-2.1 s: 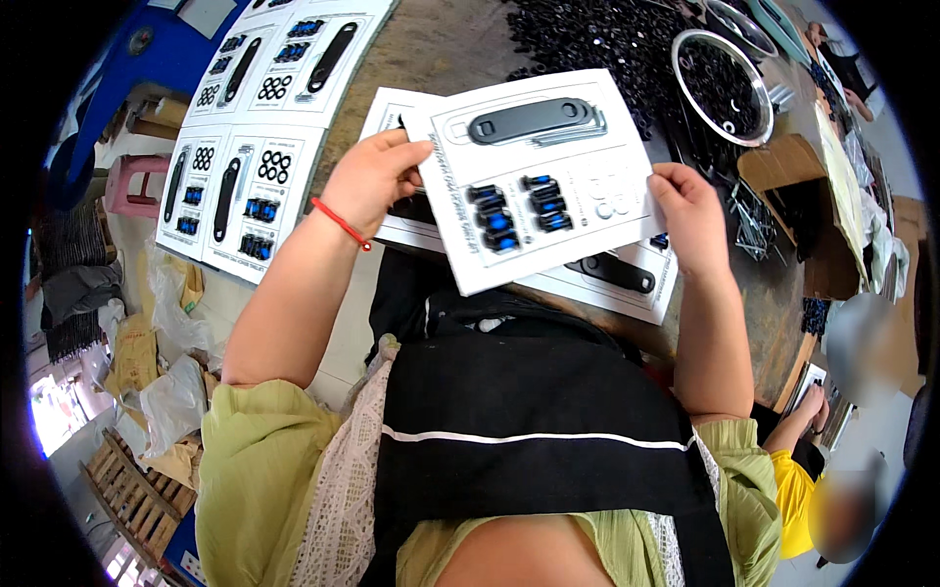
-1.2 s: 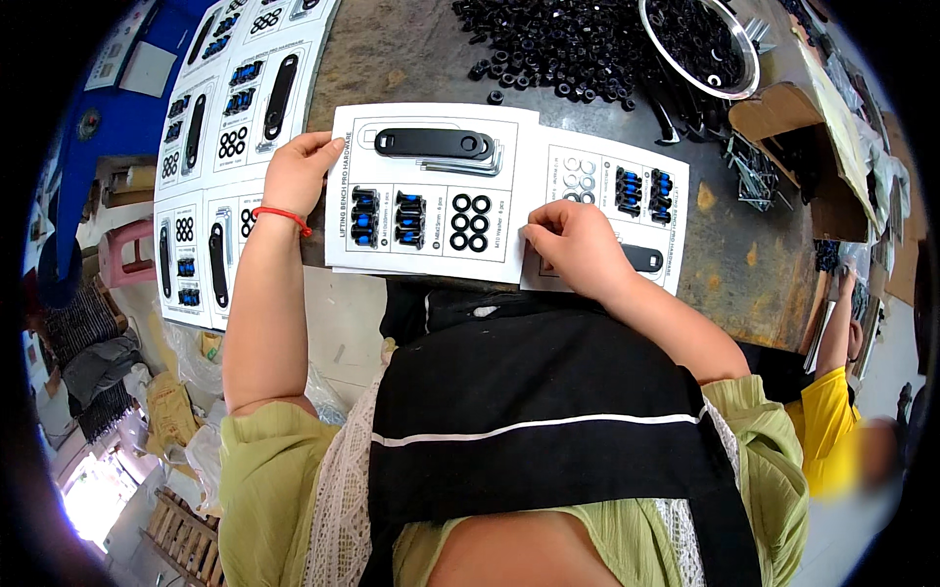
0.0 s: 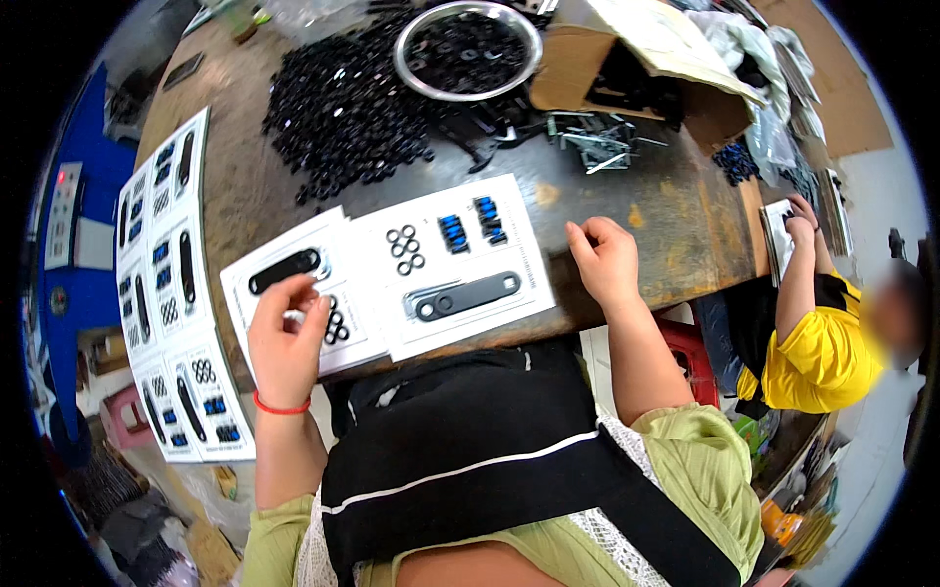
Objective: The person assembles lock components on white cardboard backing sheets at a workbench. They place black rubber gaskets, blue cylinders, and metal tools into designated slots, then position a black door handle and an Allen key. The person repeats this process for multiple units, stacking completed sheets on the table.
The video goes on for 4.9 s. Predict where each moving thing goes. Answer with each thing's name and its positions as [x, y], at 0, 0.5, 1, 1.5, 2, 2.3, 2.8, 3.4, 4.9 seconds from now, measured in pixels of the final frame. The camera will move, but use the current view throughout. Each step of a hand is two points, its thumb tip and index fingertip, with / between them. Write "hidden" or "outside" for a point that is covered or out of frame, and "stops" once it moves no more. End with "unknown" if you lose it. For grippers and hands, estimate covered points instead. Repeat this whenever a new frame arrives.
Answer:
flat black metal plate: hidden hidden hidden [692, 121] [489, 295] [478, 316] [480, 295] [486, 289] [727, 281]
flat black metal plate: hidden hidden hidden [696, 117] [548, 224] [496, 326] [488, 299] [488, 283] [723, 280]
left hand: [321, 303]/[311, 282] [433, 279]/[429, 255] [420, 279]/[414, 258] [430, 283]/[425, 261] [476, 292]/[499, 292] [449, 296]/[493, 301] [482, 325]/[483, 289] [485, 317]/[472, 279] [621, 298]/[615, 281]
right hand: [568, 228]/[581, 239] [633, 111]/[625, 95] [641, 119]/[631, 105] [681, 146]/[685, 135] [553, 244]/[547, 233] [523, 306]/[514, 306] [489, 313]/[484, 305] [493, 301]/[483, 292] [716, 304]/[719, 284]

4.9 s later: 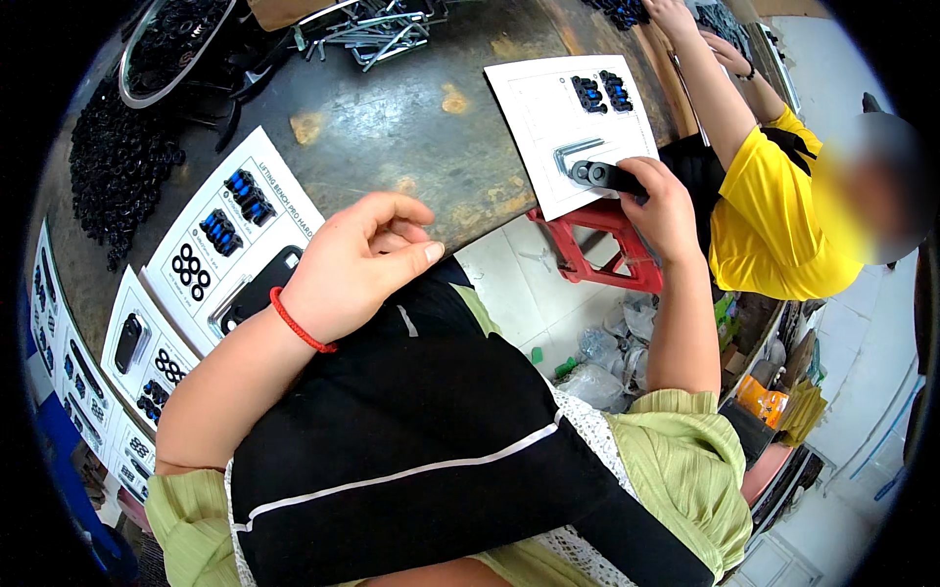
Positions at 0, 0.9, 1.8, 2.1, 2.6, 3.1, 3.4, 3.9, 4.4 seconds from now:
white hardware backing sheet: [573, 129] [573, 129] [525, 142] [451, 162] [417, 181] stops
flat black metal plate: [617, 178] [603, 157] [443, 220] stops
flat black metal plate: [608, 176] [598, 157] [428, 224] stops
black ring washer: hidden hidden hidden hidden hidden hidden hidden [252, 30] [333, 172]
left hand: [432, 253]/[427, 222] [438, 262]/[436, 232] [463, 305]/[475, 241] [398, 338]/[404, 289] [186, 160]/[182, 135] [214, 36]/[207, 33] [197, 31]/[190, 33] [248, 33]/[261, 34] [324, 179]/[319, 183]
right hand: [625, 194]/[623, 165] [625, 166]/[612, 142] [623, 149]/[617, 141] [571, 155]/[569, 143] [564, 150]/[564, 140] [552, 130]/[555, 127] [551, 131]/[555, 128] [409, 65]/[402, 32] [355, 146]/[368, 137]

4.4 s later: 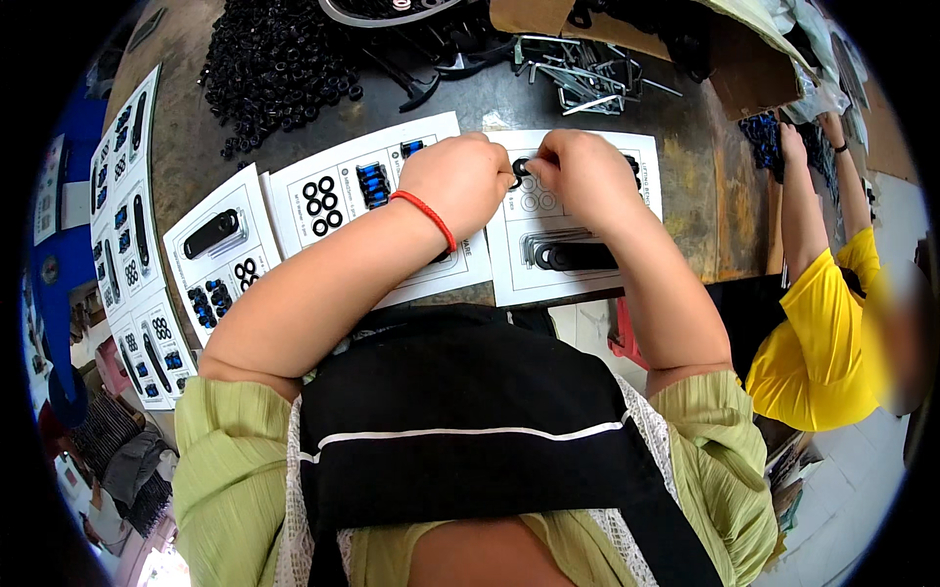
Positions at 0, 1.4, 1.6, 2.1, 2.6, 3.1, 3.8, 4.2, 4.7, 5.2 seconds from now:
black ring washer: [521, 167] [525, 164] [536, 168] stops
black ring washer: hidden hidden hidden hidden hidden hidden hidden hidden outside [558, 135]
left hand: [504, 181]/[495, 180] [500, 195]/[492, 177] [502, 193]/[499, 180] [520, 182]/[517, 176] [510, 142]/[505, 126] outside outside outside outside [544, 140]/[536, 136]
right hand: [537, 167]/[548, 164] [532, 172]/[527, 156] [545, 183]/[544, 164] [549, 184]/[550, 172] [568, 187]/[570, 167] [596, 204]/[601, 185] [603, 201]/[610, 183] [592, 195]/[599, 177] [575, 178]/[579, 158] [581, 148]/[583, 148]

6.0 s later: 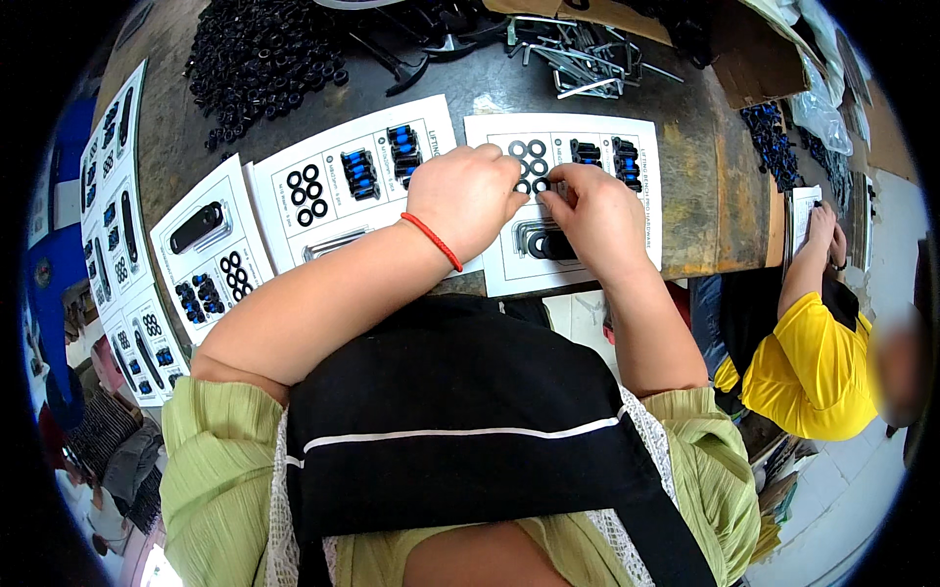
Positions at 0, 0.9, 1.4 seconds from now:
left hand: [519, 198]/[500, 192] [493, 295]/[473, 278] [494, 293]/[477, 276]
right hand: [547, 198]/[556, 184] [679, 172]/[669, 149] [657, 199]/[660, 187]

